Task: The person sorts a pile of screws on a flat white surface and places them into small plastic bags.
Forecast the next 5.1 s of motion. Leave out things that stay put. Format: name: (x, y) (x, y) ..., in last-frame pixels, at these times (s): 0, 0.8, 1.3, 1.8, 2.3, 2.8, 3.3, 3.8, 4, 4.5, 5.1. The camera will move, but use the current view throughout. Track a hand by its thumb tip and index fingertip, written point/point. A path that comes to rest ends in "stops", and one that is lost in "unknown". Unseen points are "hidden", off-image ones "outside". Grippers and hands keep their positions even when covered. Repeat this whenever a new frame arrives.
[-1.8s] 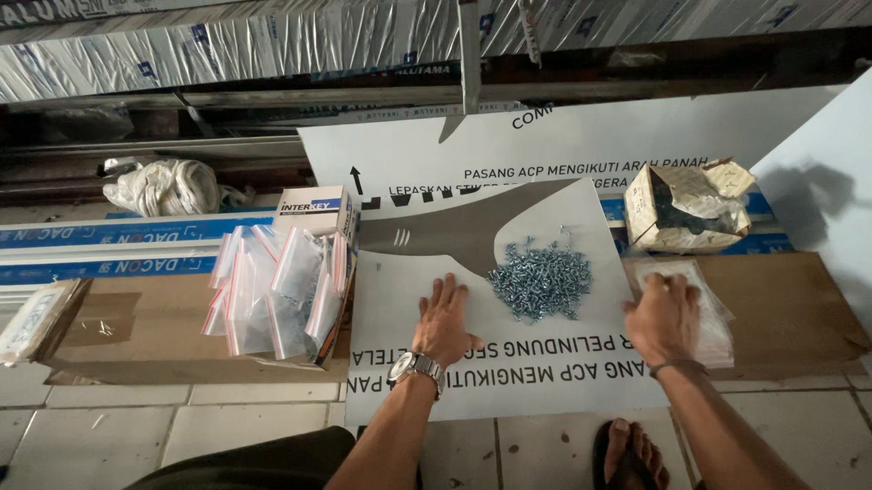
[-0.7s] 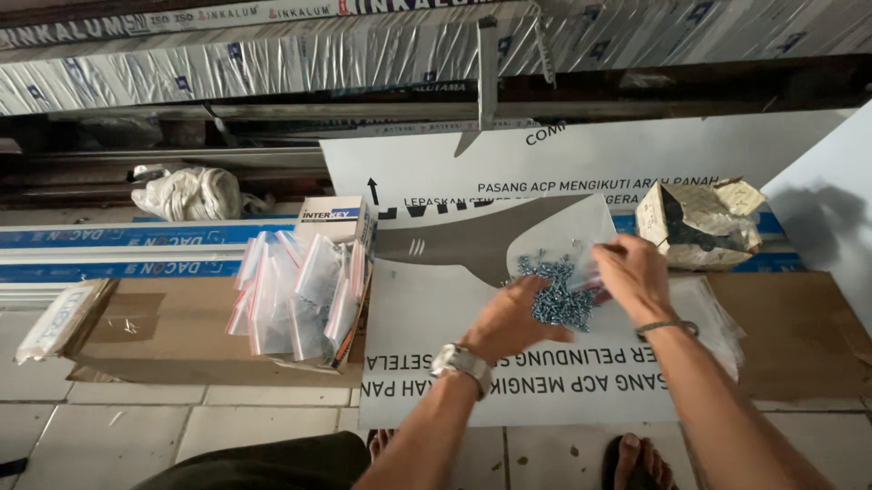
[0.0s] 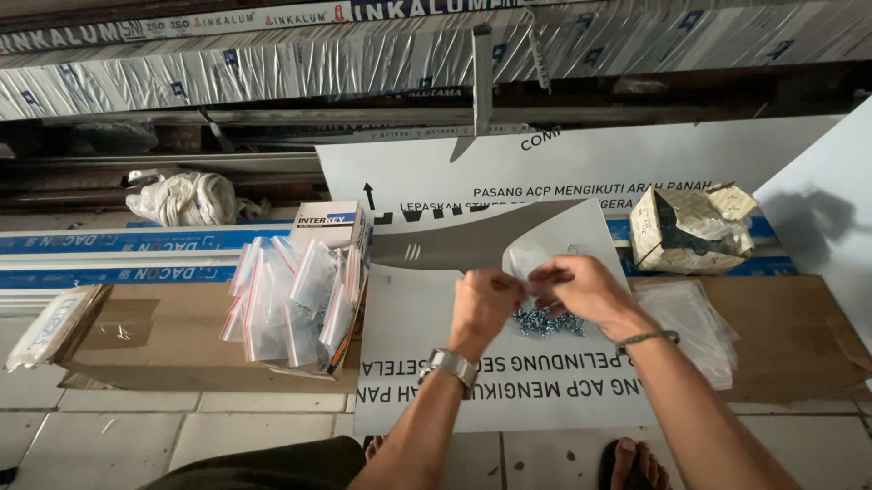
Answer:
small clear zip bag: (525, 272) (522, 267) (522, 269) (522, 269) (525, 268) (524, 274) (524, 282) (526, 291) (529, 292) (526, 286) (527, 294)
left hand: (522, 290)/(529, 292) (526, 280)/(527, 279) (518, 282)/(527, 283) (517, 287)/(529, 286) (527, 284)/(523, 286) (533, 281)/(530, 294) (518, 289)/(525, 303) (516, 296)/(517, 310) (533, 298)/(524, 317) (543, 302)/(513, 266) (522, 321)/(519, 285)
right hand: (521, 285)/(527, 284) (522, 286)/(524, 280) (522, 287)/(524, 283) (523, 291)/(523, 287) (520, 281)/(528, 285) (527, 290)/(533, 292) (533, 292)/(531, 297) (538, 287)/(528, 294) (536, 291)/(534, 298) (542, 296)/(542, 299) (532, 307)/(535, 294)

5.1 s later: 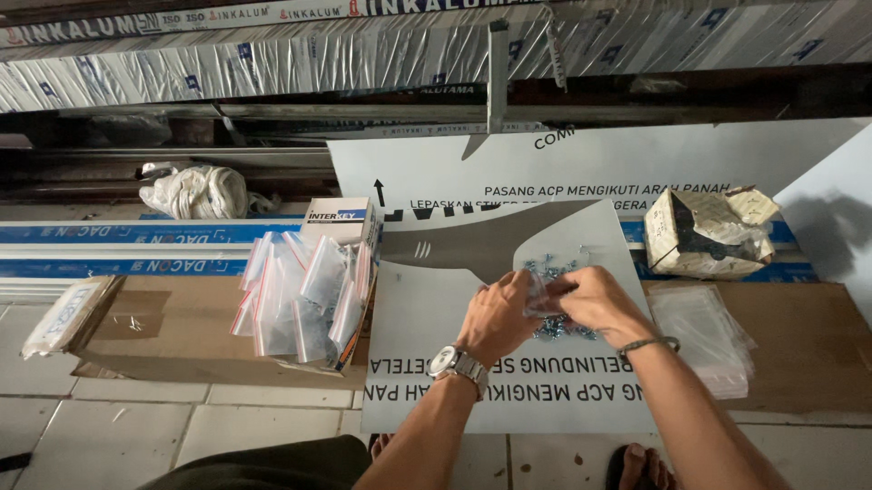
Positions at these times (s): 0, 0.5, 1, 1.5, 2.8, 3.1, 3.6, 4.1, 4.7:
small clear zip bag: (540, 295) (537, 301) (531, 298) (536, 299) (535, 292) (536, 298) (499, 285) (487, 286) (484, 288)
left hand: (533, 323)/(531, 286) (512, 303)/(510, 297) (498, 303)/(497, 292) (501, 305)/(496, 289) (558, 357)/(536, 271) (537, 322)/(535, 289) (515, 317)/(491, 281) (512, 315)/(477, 282) (504, 316)/(473, 280)
right hand: (544, 309)/(547, 295) (544, 310)/(553, 300) (546, 296)/(559, 298) (558, 288)/(559, 289) (538, 310)/(545, 297) (534, 314)/(537, 306) (563, 324)/(584, 289) (575, 319)/(584, 307) (583, 304)/(580, 299)

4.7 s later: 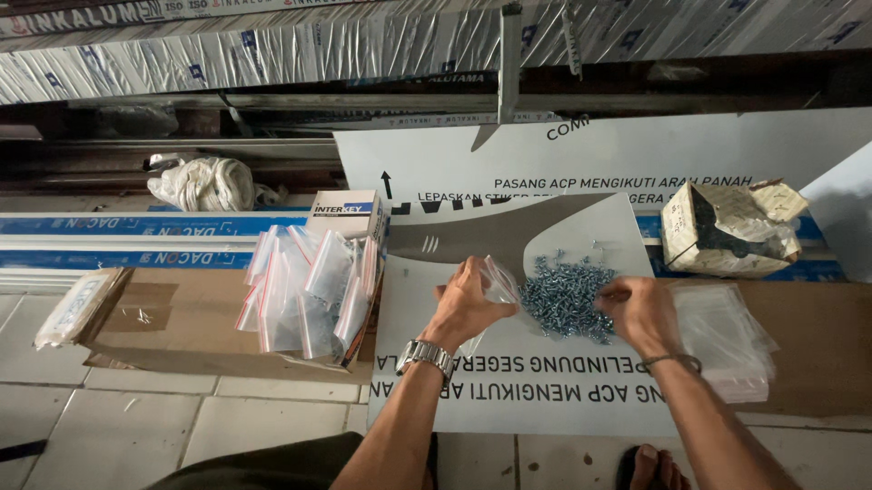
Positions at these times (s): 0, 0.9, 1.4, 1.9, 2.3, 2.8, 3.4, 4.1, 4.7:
left hand: (517, 314)/(485, 276) (521, 299)/(508, 282) (509, 304)/(499, 275) (498, 302)/(491, 281) (512, 294)/(494, 265) (508, 303)/(496, 269) (506, 301)/(494, 268) (523, 289)/(509, 271) (507, 290)/(495, 272)
right hand: (598, 301)/(596, 296) (518, 278)/(521, 277) (547, 264)/(552, 265) (592, 315)/(603, 300) (607, 304)/(601, 302) (606, 311)/(601, 304) (603, 314)/(605, 314) (531, 254)/(538, 252) (529, 250)/(523, 247)

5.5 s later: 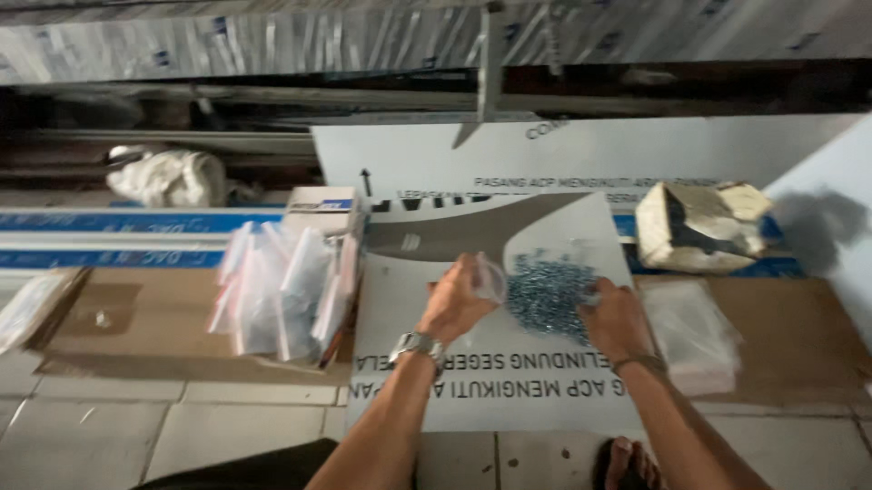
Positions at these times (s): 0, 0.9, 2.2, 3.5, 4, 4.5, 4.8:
left hand: (499, 309)/(481, 270) (496, 304)/(479, 267) (443, 290)/(494, 273) (485, 299)/(475, 279) (495, 293)/(481, 269) stops
right hand: (579, 306)/(590, 289) (581, 313)/(583, 309) (553, 253)/(554, 249) (482, 269)/(480, 271) (548, 271)/(550, 265) (558, 305)/(567, 288) (568, 303)/(569, 299)

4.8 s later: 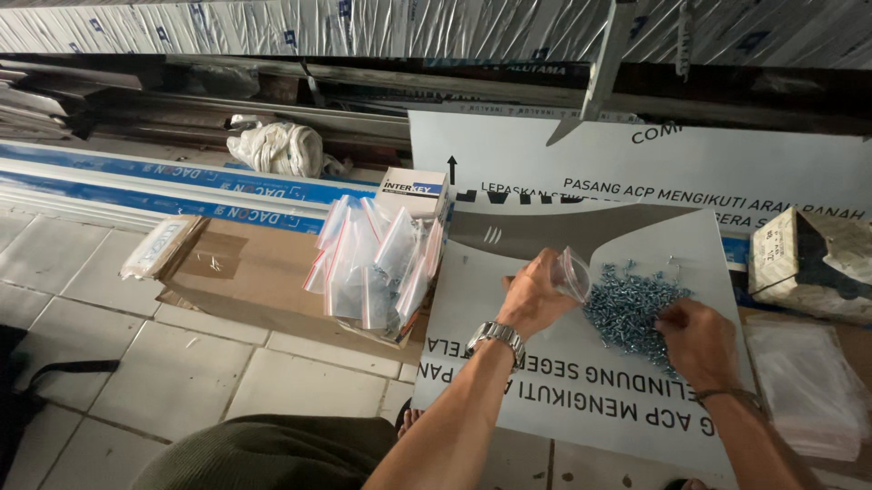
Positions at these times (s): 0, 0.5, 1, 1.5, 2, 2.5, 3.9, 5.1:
right hand: (660, 325)/(662, 321) (660, 328)/(662, 323) (666, 319)/(665, 314) (636, 268)/(644, 257) (561, 264)/(570, 264) (561, 273)/(565, 268) (676, 333)/(663, 327) (670, 327)/(662, 329)

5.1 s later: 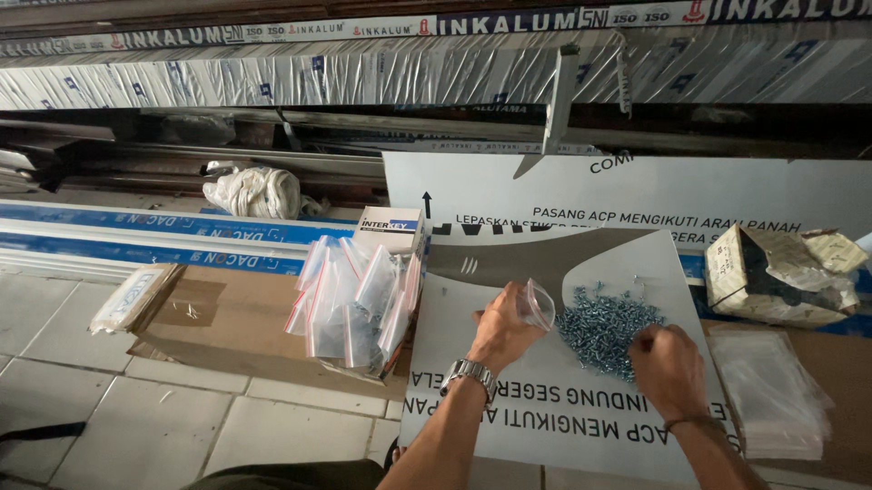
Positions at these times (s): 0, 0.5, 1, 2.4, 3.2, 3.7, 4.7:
left hand: (548, 327)/(532, 301) (544, 327)/(530, 298) (540, 334)/(523, 294) (536, 320)/(519, 314) (536, 327)/(522, 309) (545, 327)/(532, 304) (550, 327)/(531, 303)
right hand: (640, 346)/(634, 348) (641, 341)/(636, 345) (588, 286)/(592, 285) (534, 299)/(533, 285) (598, 303)/(601, 296) (629, 359)/(641, 343) (643, 353)/(642, 349)

